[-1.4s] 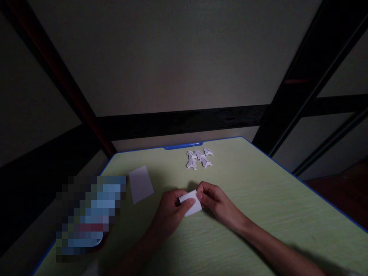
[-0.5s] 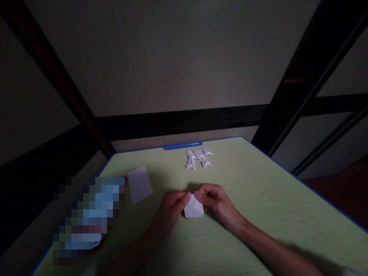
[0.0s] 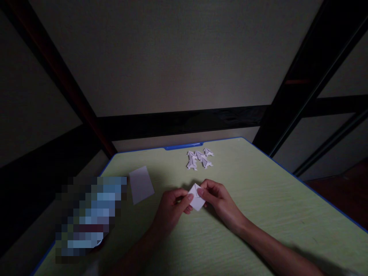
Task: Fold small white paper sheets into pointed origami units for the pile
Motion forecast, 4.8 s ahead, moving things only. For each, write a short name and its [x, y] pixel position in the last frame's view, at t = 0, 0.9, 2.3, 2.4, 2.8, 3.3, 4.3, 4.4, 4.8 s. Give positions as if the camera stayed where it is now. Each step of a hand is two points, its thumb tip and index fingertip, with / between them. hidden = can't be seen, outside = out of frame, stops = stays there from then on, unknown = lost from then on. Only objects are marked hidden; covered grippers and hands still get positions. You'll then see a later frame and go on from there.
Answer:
folded white origami paper: [196, 198] [201, 201] [194, 205] [193, 204] [194, 204] [197, 206] [191, 196] [190, 192] [192, 202]
left hand: [195, 197]/[195, 207] [193, 206]/[196, 190] [191, 198]/[187, 201] [191, 197]/[185, 200] [191, 198]/[185, 201] [192, 197]/[185, 194] [190, 190]/[186, 204] [190, 191]/[186, 203] [197, 198]/[196, 206]
right hand: [197, 189]/[202, 197] [199, 187]/[203, 198] [192, 203]/[196, 207] [192, 207]/[195, 208] [190, 202]/[195, 210] [192, 204]/[196, 211] [191, 209]/[193, 204] [194, 201]/[196, 194] [195, 195]/[194, 191]

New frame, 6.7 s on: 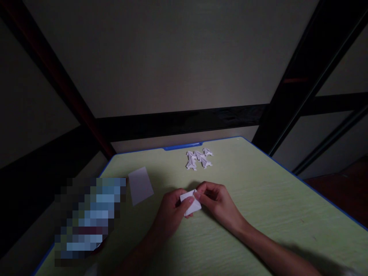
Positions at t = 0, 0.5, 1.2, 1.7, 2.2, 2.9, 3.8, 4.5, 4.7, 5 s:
folded white origami paper: [191, 202] [190, 203] [192, 206] [194, 208] [196, 204] [204, 204] [196, 199] [195, 200] [195, 201] [197, 204]
left hand: [196, 197]/[192, 208] [195, 199]/[191, 207] [197, 201]/[193, 207] [198, 202]/[190, 209] [199, 204]/[195, 206] [196, 205]/[198, 203] [190, 194]/[187, 199] [190, 195]/[186, 201] [191, 195]/[186, 201] [196, 196]/[190, 201]
right hand: [193, 195]/[197, 199] [193, 193]/[199, 199] [195, 194]/[200, 204] [193, 196]/[201, 205] [195, 192]/[204, 201] [196, 188]/[202, 198] [194, 192]/[198, 202] [190, 197]/[195, 206] [190, 198]/[193, 206] [191, 201]/[193, 210]

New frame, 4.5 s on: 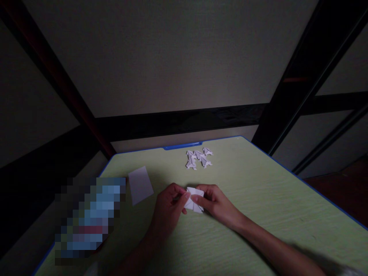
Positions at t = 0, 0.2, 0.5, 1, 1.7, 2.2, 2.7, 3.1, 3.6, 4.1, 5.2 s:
folded white origami paper: [194, 199] [195, 200] [196, 203] [196, 205] [189, 196] [188, 200] [189, 202] [190, 203] [192, 202] [190, 202] [188, 193]
left hand: [190, 194]/[186, 200] [191, 194]/[186, 200] [195, 195]/[190, 200] [194, 196]/[187, 207] [194, 193]/[193, 199] [194, 197]/[194, 206] [192, 197]/[195, 204] [194, 199]/[196, 207] [194, 199]/[195, 208] [194, 199]/[195, 208] [195, 196]/[195, 195]
right hand: [189, 196]/[194, 205] [190, 197]/[192, 205] [190, 200]/[193, 209] [192, 203]/[193, 210] [194, 196]/[196, 189] [196, 196]/[195, 199] [194, 196]/[194, 201] [194, 195]/[195, 199] [194, 194]/[196, 199] [194, 193]/[196, 198] [193, 192]/[199, 190]

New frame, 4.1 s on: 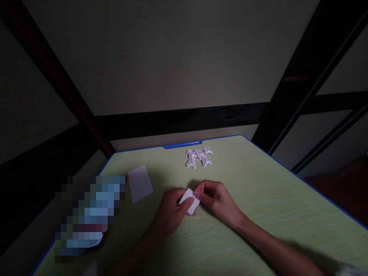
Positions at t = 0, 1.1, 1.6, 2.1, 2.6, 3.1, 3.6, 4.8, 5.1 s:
folded white origami paper: [190, 201] [188, 192] [187, 192] [186, 192] [185, 193] [185, 192] [187, 195] [189, 198] [189, 199]
left hand: [194, 198]/[195, 207] [195, 194]/[195, 194] [193, 194]/[195, 194] [190, 192]/[193, 194] [192, 193]/[193, 195] [191, 190]/[191, 192] [194, 196]/[196, 198] [195, 197]/[194, 203] [195, 196]/[195, 204]
right hand: [194, 192]/[196, 197] [193, 191]/[199, 189] [192, 195]/[195, 193] [194, 195]/[192, 198] [192, 198]/[194, 198] [195, 193]/[196, 199] [192, 196]/[199, 203] [191, 203]/[197, 207] [194, 204]/[200, 207]

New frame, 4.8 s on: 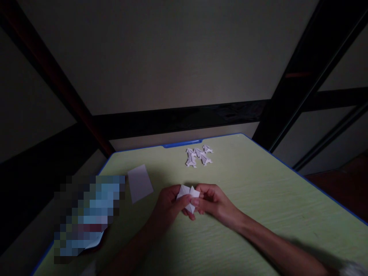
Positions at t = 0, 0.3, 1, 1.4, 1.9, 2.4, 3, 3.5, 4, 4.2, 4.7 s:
folded white origami paper: [189, 198] [189, 198] [186, 191] [187, 191] [186, 194] [188, 196] [190, 200] [190, 199] [190, 201] [192, 205] [186, 194]
left hand: [195, 196]/[194, 203] [195, 196]/[195, 204] [190, 189]/[191, 194] [190, 190]/[190, 193] [190, 193]/[190, 197] [193, 194]/[191, 203] [193, 196]/[194, 206] [194, 197]/[195, 204] [197, 196]/[195, 206] [199, 202]/[194, 211] [191, 191]/[192, 195]
right hand: [191, 202]/[197, 206] [194, 203]/[200, 207] [191, 203]/[197, 184] [197, 194]/[195, 187] [194, 194]/[192, 193] [195, 191]/[194, 197] [194, 191]/[196, 196] [195, 191]/[195, 196] [191, 197]/[198, 199] [193, 201]/[202, 207] [191, 200]/[199, 193]

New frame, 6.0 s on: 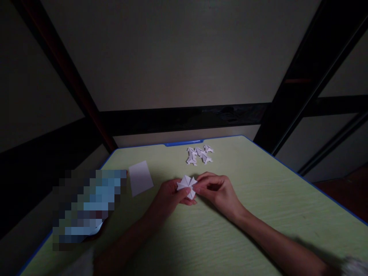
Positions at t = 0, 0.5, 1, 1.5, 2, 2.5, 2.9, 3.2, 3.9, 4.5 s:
folded white origami paper: [187, 187] [188, 189] [188, 189] [188, 190] [188, 191] [188, 187] [188, 191] [187, 189] [187, 192] [190, 202]
left hand: [193, 189]/[195, 190] [193, 189]/[194, 191] [193, 191]/[194, 193] [193, 190]/[195, 191] [195, 189]/[195, 191] [193, 187]/[195, 187] [196, 190]/[196, 192] [194, 189]/[196, 190] [195, 194]/[196, 200] [198, 203]/[200, 209]
right hand: [193, 189]/[193, 188] [193, 191]/[194, 191] [193, 192]/[194, 194] [194, 192]/[194, 195] [196, 183]/[202, 192] [196, 189]/[199, 192] [198, 191]/[200, 195] [198, 191]/[198, 195] [191, 194]/[199, 203] [193, 202]/[198, 210]

